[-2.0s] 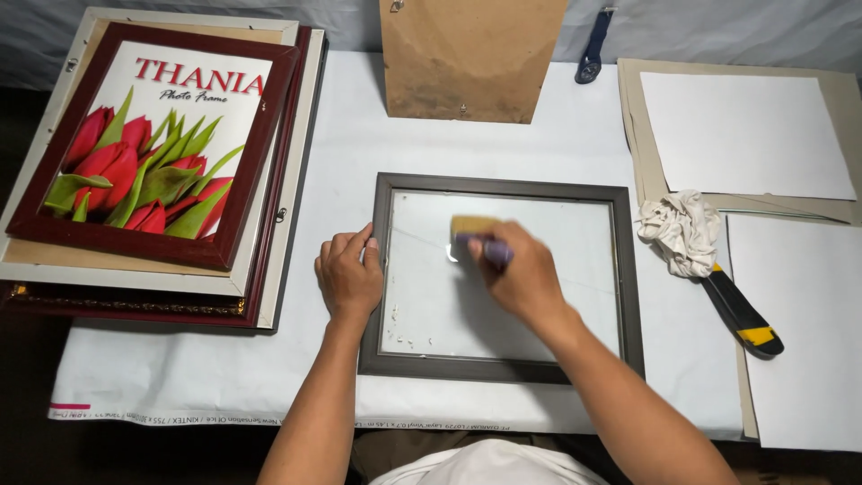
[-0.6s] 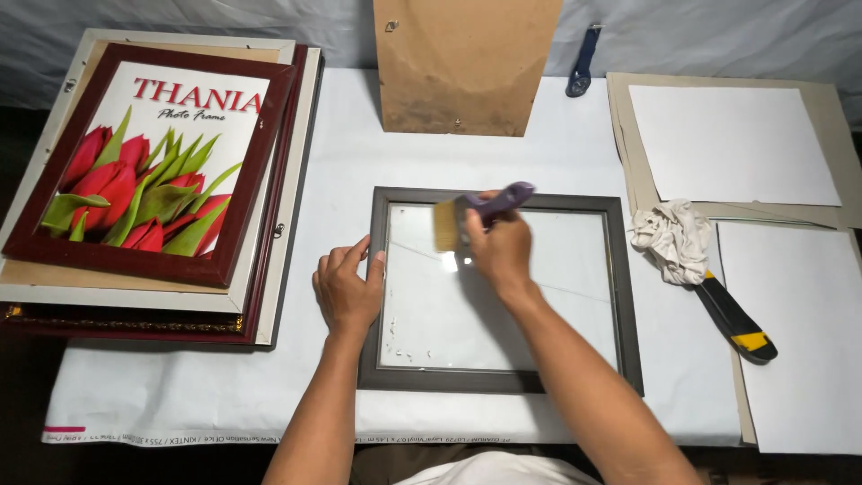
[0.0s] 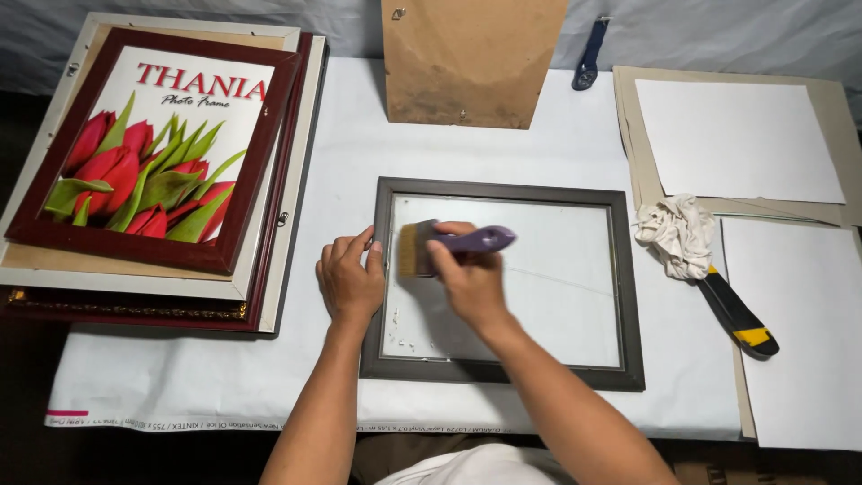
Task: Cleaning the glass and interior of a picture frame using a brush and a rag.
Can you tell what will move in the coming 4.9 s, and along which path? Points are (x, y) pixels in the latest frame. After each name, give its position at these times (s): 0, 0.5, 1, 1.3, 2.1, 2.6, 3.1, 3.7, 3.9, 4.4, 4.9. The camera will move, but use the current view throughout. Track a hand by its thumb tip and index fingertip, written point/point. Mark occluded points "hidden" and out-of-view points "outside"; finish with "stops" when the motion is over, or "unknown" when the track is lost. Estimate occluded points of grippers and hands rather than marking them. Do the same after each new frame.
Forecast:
purple-handled paintbrush: (447, 245) (649, 263) (468, 284) (673, 309) (689, 310) (645, 366) (549, 257) (481, 321) (472, 337) (428, 396) (452, 197)
right hand: (432, 244)/(435, 230) (642, 266)/(639, 252) (456, 287)/(456, 272) (664, 311)/(665, 301) (676, 313)/(677, 287) (642, 378)/(609, 357) (539, 270)/(537, 254) (479, 338)/(463, 320) (483, 338)/(454, 331) (415, 419)/(400, 412) (446, 193)/(450, 181)

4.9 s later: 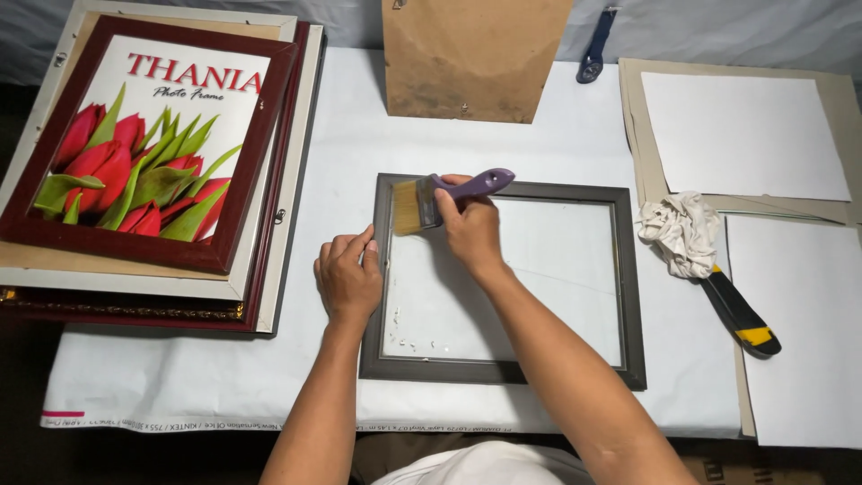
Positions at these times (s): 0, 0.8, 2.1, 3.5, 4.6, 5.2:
purple-handled paintbrush: (447, 195) (508, 260) (719, 337) (648, 314) (536, 174) (530, 223)
left hand: (371, 245)/(373, 231) (368, 248)/(371, 232) (620, 348)/(616, 326) (586, 340)/(579, 327) (529, 172)/(524, 163) (506, 223)/(511, 211)
right hand: (441, 191)/(445, 179) (488, 259)/(487, 245) (651, 343)/(658, 310) (662, 356)/(661, 318) (653, 352)/(657, 320) (649, 348)/(655, 317)

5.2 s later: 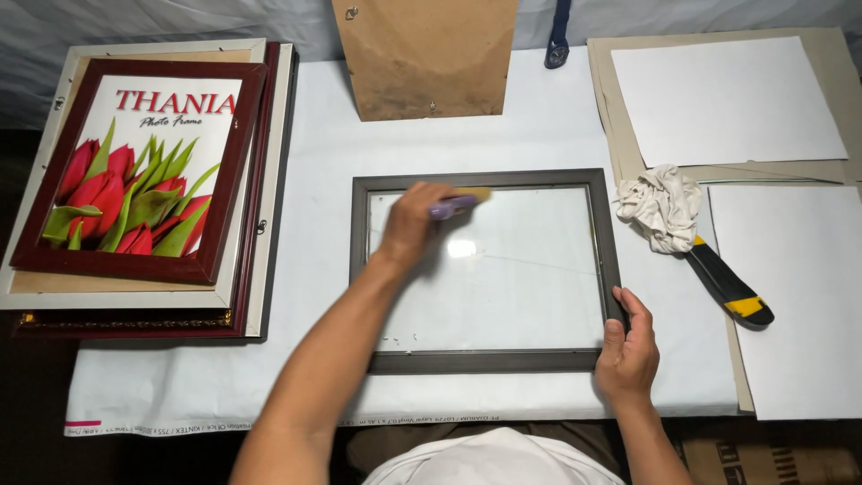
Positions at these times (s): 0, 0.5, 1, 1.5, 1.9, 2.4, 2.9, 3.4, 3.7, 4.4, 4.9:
purple-handled paintbrush: (459, 205) (392, 299) (426, 213) (390, 355) (703, 349) (668, 357) stops
crumpled white rag: (660, 207) (660, 207) (660, 207) (660, 207) (660, 207) (644, 186) (584, 206) (409, 236) (414, 278) (469, 268) (486, 257)
left hand: (465, 210)/(467, 197) (387, 294)/(386, 266) (332, 263)/(326, 252) (351, 264)/(340, 249) (349, 264)/(340, 247) (350, 265)/(338, 251) (348, 266)/(333, 248) (349, 265)/(338, 250) (376, 271)/(367, 236) (441, 295)/(412, 258) (470, 304)/(467, 268)
right hand: (614, 321)/(627, 291) (553, 329)/(565, 300) (422, 208)/(421, 200) (383, 366)/(385, 357) (701, 327)/(711, 350) (633, 209)/(655, 178) (609, 213)/(596, 194) (422, 255)/(414, 230) (421, 270)/(399, 252) (483, 272)/(486, 249) (485, 264)/(484, 247)

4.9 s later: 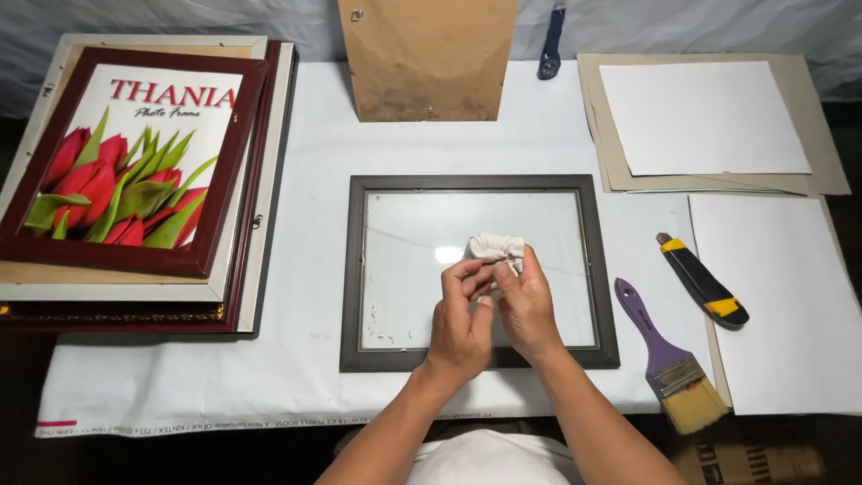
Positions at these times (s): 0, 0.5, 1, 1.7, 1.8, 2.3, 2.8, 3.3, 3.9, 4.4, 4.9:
crumpled white rag: (494, 256) (580, 212) (395, 205) (447, 321) (554, 283) (381, 274) (580, 291) (367, 263) (407, 338) (381, 329) (573, 301)
left hand: (484, 299)/(480, 264) (347, 238)/(334, 225) (348, 242)/(344, 223) (350, 249)/(346, 231) (352, 257)/(348, 240) (346, 262)/(345, 245) (346, 274)/(343, 259) (341, 276)/(340, 260) (357, 281)/(343, 265) stops
right hand: (497, 261)/(495, 244) (584, 209)/(597, 202) (402, 213)/(407, 205) (459, 317)/(450, 300) (558, 282)/(563, 268) (392, 291)/(389, 276) (583, 307)/(593, 282) (375, 276)/(373, 258) (433, 339)/(409, 333) (407, 341)/(393, 326) (600, 309)/(577, 288)

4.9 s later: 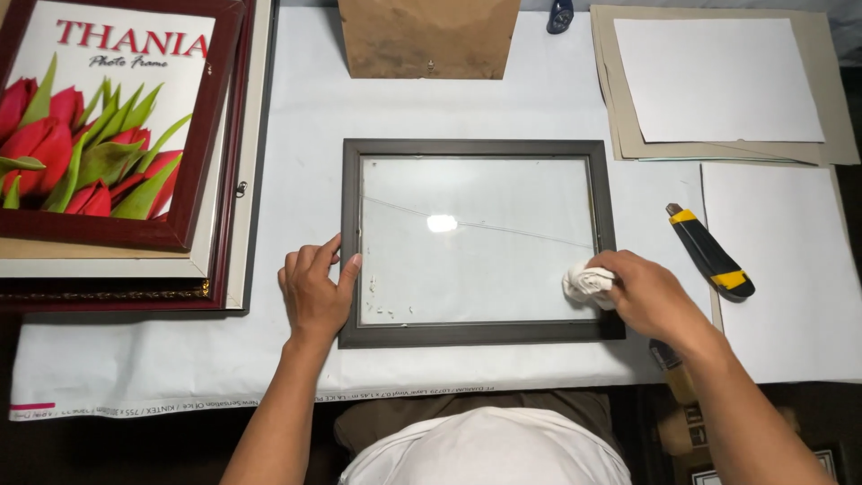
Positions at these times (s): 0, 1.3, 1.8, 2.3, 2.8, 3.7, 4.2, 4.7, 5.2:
crumpled white rag: (589, 283) (427, 272) (386, 166) (485, 164) (562, 161) (589, 188) (588, 246) (604, 304) (496, 317)
left hand: (357, 258)/(341, 242) (435, 266)/(425, 237) (395, 175)/(374, 153) (498, 177)/(482, 154) (567, 175)/(557, 160) (581, 206)/(581, 189) (583, 257)/(586, 241) (592, 302)/(602, 302) (480, 317)/(495, 322)
right hand: (612, 289)/(588, 267) (436, 309)/(442, 306) (593, 199)/(606, 183) (595, 206)/(600, 183) (599, 208)/(599, 182) (596, 211)/(598, 183) (601, 202)/(601, 182) stops

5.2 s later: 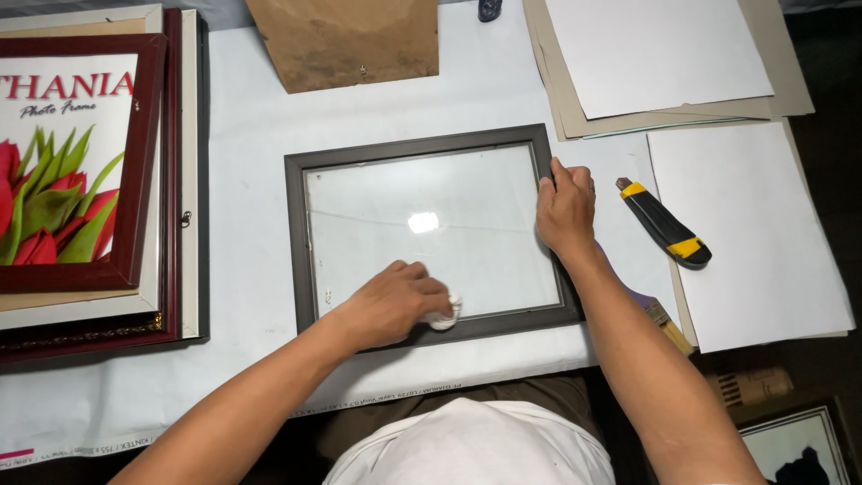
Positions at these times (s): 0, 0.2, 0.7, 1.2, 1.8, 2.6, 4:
crumpled white rag: (443, 311) (361, 316) (534, 237) (465, 270) (494, 226) (316, 243) (327, 187)
left hand: (427, 312)/(442, 316) (341, 324)/(362, 317) (521, 239)/(534, 232) (453, 265)/(463, 271) (497, 244)/(496, 218) (318, 250)/(304, 240) (327, 186)/(313, 178)

